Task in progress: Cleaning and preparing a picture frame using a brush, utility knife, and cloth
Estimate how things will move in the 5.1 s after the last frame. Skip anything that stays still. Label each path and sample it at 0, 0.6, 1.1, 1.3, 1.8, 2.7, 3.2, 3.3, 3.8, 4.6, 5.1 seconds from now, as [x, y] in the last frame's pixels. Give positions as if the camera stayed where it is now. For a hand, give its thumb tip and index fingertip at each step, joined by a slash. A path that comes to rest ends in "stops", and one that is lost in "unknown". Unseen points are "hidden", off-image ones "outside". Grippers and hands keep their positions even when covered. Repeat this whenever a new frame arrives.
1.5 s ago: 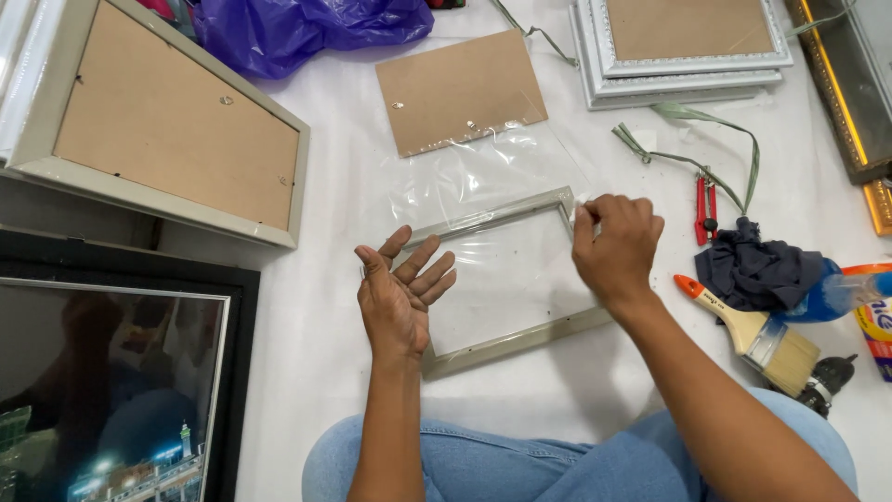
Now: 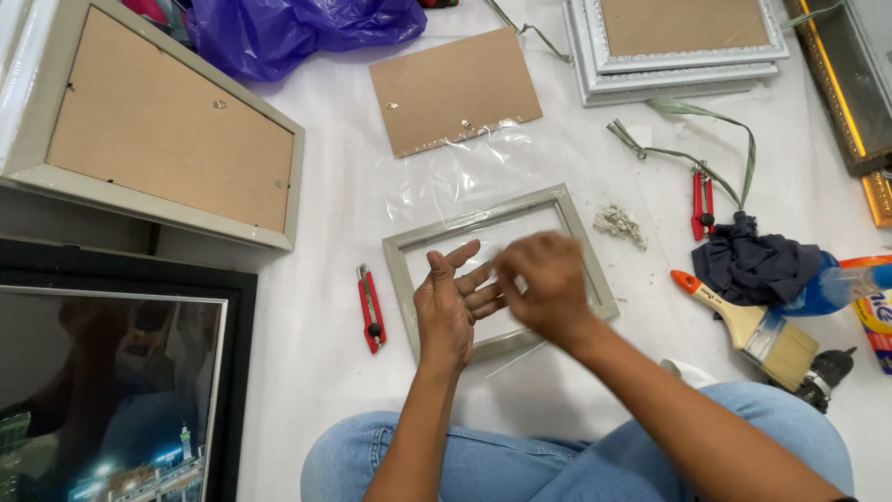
clear glass pane: [513, 257] [522, 259] [518, 240] [499, 243] [497, 248] [486, 225] [496, 234] [498, 236] [506, 237] [511, 242] [532, 253]
crumpled white tissue: hidden hidden [644, 188] [607, 236] [587, 245] [509, 278] [468, 295] [457, 306] [555, 217] [456, 312] [558, 239]
left hand: [421, 254]/[474, 246] [451, 256]/[497, 257] [365, 249]/[424, 235] [350, 255]/[410, 243] [332, 250]/[391, 226] [412, 270]/[443, 220] [392, 260]/[432, 223] [390, 258]/[429, 222] [410, 256]/[437, 223] [426, 264]/[445, 227] [434, 271]/[467, 232]
right hand: [495, 267]/[497, 273] [499, 261]/[503, 265] [658, 175]/[660, 173] [615, 213]/[602, 214] [600, 230]/[562, 205] [462, 337]/[442, 276] [474, 308]/[457, 288] [475, 318]/[449, 310] [561, 220]/[555, 218] [458, 320]/[459, 316] [467, 303]/[468, 301]

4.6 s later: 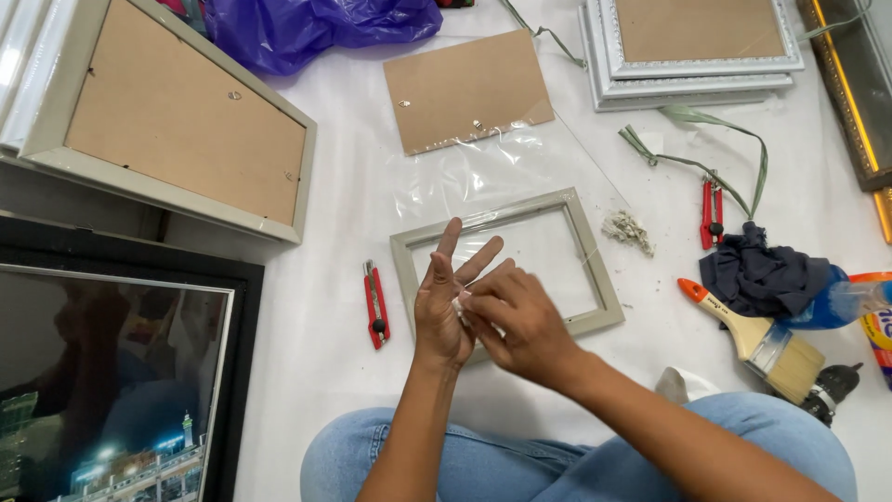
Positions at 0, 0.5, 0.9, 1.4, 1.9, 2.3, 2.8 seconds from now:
clear glass pane: [519, 237] [539, 249] [540, 259] [544, 267] [552, 280] [564, 287] [553, 282]
crumpled white tissue: [461, 304] [565, 235] [644, 183] [608, 206] [504, 259] [567, 221] [558, 225]
left hand: [434, 255]/[453, 220] [442, 262]/[475, 226] [445, 269]/[493, 233] [464, 279]/[500, 238] [497, 297]/[513, 258] [518, 303]/[528, 255] [483, 290]/[495, 248]
right hand: [463, 312]/[465, 308] [473, 295]/[474, 293] [638, 180]/[643, 182] [597, 196]/[598, 199] [503, 263]/[509, 268] [561, 219]/[562, 228] [558, 217]/[557, 224]

